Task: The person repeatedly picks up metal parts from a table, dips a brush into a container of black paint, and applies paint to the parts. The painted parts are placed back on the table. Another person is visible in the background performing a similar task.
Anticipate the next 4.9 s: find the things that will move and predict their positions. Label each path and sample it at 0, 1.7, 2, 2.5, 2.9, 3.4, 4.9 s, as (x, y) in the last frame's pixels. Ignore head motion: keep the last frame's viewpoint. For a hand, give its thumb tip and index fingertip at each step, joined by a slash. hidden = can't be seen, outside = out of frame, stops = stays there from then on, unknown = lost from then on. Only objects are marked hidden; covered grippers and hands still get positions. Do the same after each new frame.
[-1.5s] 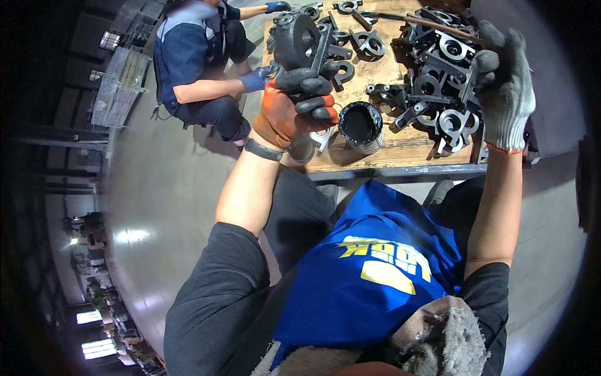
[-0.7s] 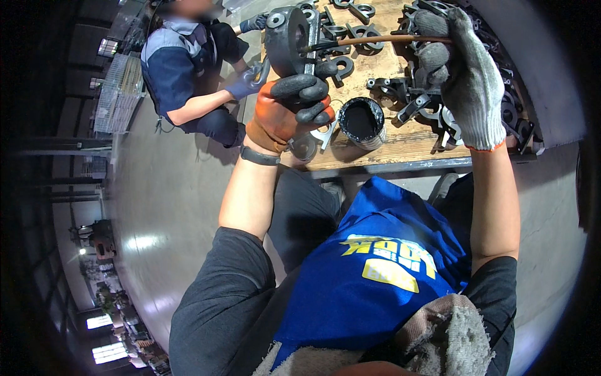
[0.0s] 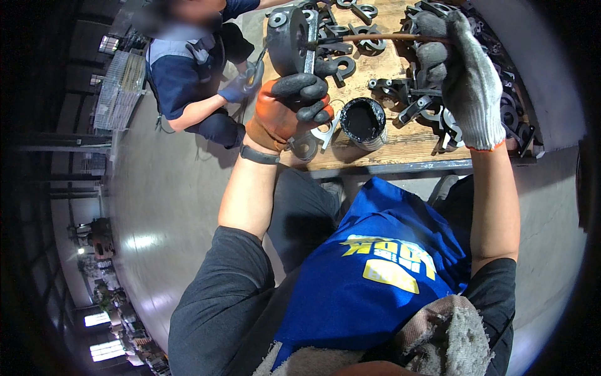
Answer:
long wooden paintbrush: (387, 37) (442, 46) (445, 48) (460, 52) (458, 50) (477, 52) (396, 93)
dark metal bearing housing: (291, 42) (315, 91) (325, 100) (327, 101) stops
dark metal bearing housing: (344, 69) (344, 69) (344, 69) (344, 69) (344, 69) (345, 67) (278, 48)
left hand: (294, 71)/(310, 85) (310, 96)/(304, 100) (321, 102)/(313, 100) (317, 111)/(310, 106) (306, 94)/(298, 93) (353, 86)/(342, 87) (294, 65)/(283, 58)
right hand: (458, 49)/(454, 18) (498, 33)/(475, 29) (493, 37)/(472, 37) (508, 44)/(487, 41) (507, 49)/(495, 46) (523, 66)/(510, 58) (403, 74)/(411, 80)

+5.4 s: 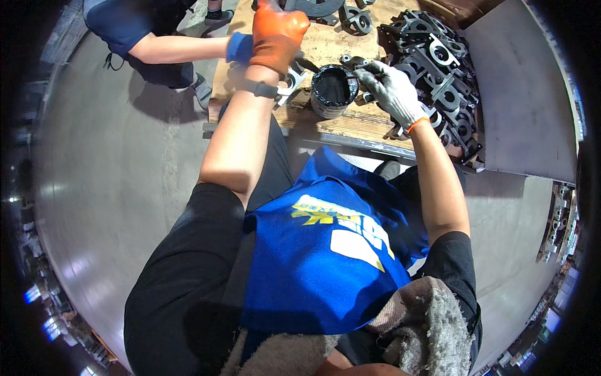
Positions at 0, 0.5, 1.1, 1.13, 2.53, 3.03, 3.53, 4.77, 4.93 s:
long wooden paintbrush: (362, 75) (370, 77) (428, 57) (439, 56) (445, 31) (447, 31) (448, 29) (458, 47) (439, 45)
dark metal bearing housing: (310, 6) (322, 5) outside outside (425, 3) (425, 5) (438, 9) outside outside
left hand: (300, 45)/(293, 31) (306, 19)/outside (313, 21)/(319, 11) (313, 20)/(321, 12) (339, 17)/(331, 33) (338, 22)/(334, 39) (344, 23)/(337, 37) (318, 8)/outside outside
right hand: (360, 74)/(362, 72) (372, 66)/(378, 68) (456, 52)/(444, 54) (468, 54)/(453, 54) (480, 47)/(462, 25) (482, 52)/(464, 28) (478, 51)/(461, 28) (524, 97)/(502, 70) (487, 90)/(476, 67)

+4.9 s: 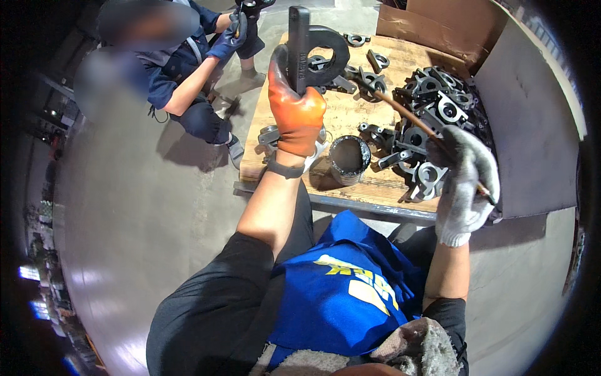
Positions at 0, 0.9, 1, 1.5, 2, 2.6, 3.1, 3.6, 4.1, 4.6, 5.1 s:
long wooden paintbrush: (415, 120) (388, 116) (399, 111) (437, 98) (441, 104) (447, 115) (453, 120) (453, 131) (449, 124) (425, 73) (444, 97)
dark metal bearing housing: (315, 55) (304, 57) (307, 59) (308, 77) (290, 109) (279, 124) (286, 123) stops
dark metal bearing housing: hidden hidden hidden hidden (295, 98) (295, 98) (295, 98) (295, 98) (299, 97) (353, 69) (414, 139)
left hand: (307, 80)/(287, 49) (305, 88)/(280, 45) (306, 89)/(282, 46) (298, 84)/(284, 67) (280, 113)/(275, 110) (271, 124)/(261, 123) (288, 106)/(278, 101) (289, 115)/(281, 111) (294, 102)/(289, 101) (323, 61)/(330, 70) (383, 157)/(375, 135)
right hand: (461, 152)/(451, 133) (421, 143)/(416, 121) (426, 140)/(424, 116) (474, 124)/(467, 106) (478, 122)/(471, 109) (486, 132)/(478, 122) (490, 141)/(485, 130) (487, 140)/(481, 136) (479, 138)/(477, 129) (449, 89)/(443, 80) (464, 100)/(451, 90)

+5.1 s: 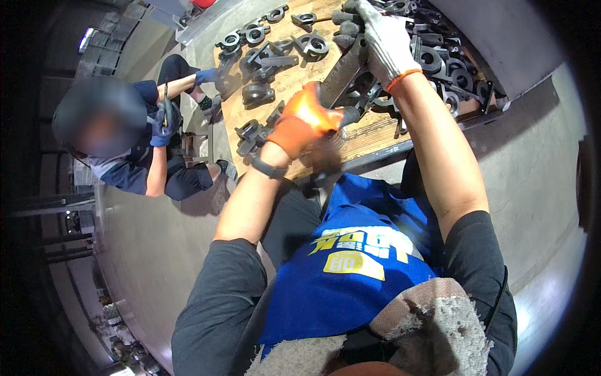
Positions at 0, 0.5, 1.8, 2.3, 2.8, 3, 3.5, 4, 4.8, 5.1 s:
long wooden paintbrush: (340, 18) (371, 0) (319, 102) (341, 36) (285, 36) (282, 38) (284, 34) (292, 42) (328, 12) (325, 29)
dark metal bearing housing: (346, 77) (285, 58) (209, 82) (193, 86) (208, 76) (209, 76) (212, 76) (214, 76) (211, 75) (223, 67)
left hand: (335, 111)/(318, 94) (287, 92)/(298, 86) (229, 97)/(234, 95) (210, 112)/(217, 107) (221, 108)/(231, 103) (224, 109)/(233, 105) (227, 107)/(235, 105) (229, 113)/(239, 106) (241, 108)/(251, 101) (244, 94)/(239, 81)
right hand: (363, 4)/(343, 5) outside (313, 103)/(325, 100) (355, 18)/(352, 31) (347, 6)/(316, 13) (344, 10)/(315, 17) (341, 16)/(313, 23) (350, 11)/(323, 16) outside outside/(362, 4)

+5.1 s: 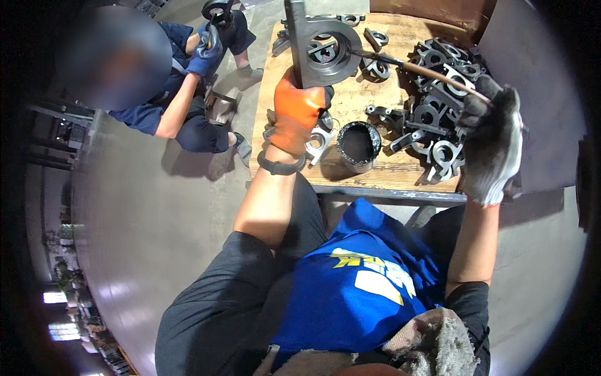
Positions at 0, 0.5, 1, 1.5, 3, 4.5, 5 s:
long wooden paintbrush: (441, 78) (397, 88) (396, 96) (394, 93) (457, 85) (479, 109) (477, 98)
dark metal bearing housing: (321, 51) (318, 47) (313, 48) (320, 47) (292, 110) hidden (297, 109)
left hand: (326, 87)/(325, 72) (318, 85)/(310, 68) (319, 86)/(308, 73) (317, 87)/(308, 76) (291, 119)/(287, 120) (313, 107)/(316, 100) (294, 72)/(298, 76)
right hand: (511, 96)/(481, 79) (430, 125)/(424, 94) (432, 118)/(425, 93) (450, 112)/(436, 88) (512, 100)/(494, 93) (518, 117)/(507, 116) (517, 109)/(504, 104)

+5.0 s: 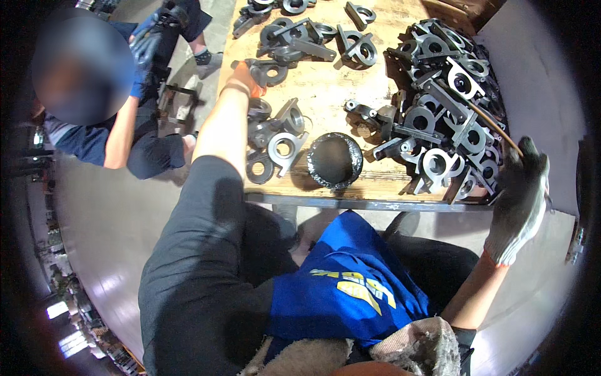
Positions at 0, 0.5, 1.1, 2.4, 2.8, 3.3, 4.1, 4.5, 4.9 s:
long wooden paintbrush: (494, 127) (461, 77) (484, 90) (394, 127) (393, 127) (404, 144) (385, 165) (359, 153) (360, 155)
dark metal bearing housing: (267, 72) (330, 102) (435, 205) (209, 143) (208, 149) (221, 166) (232, 210) (228, 244) (233, 223)
left hand: (254, 59)/(259, 64) (274, 134)/(352, 144) (393, 219)/(409, 231) (166, 243)/(193, 222) (167, 269)/(194, 229) (174, 284)/(195, 260) (197, 265)/(200, 262) (216, 256)/(210, 267) (233, 238)/(223, 250)
right hand: (541, 161)/(525, 143) (489, 94)/(458, 74) (527, 128)/(513, 113) (482, 148)/(440, 120) (478, 158)/(433, 133) (498, 158)/(455, 132) (382, 153)/(383, 141) (344, 155)/(352, 136) (350, 159)/(354, 143)

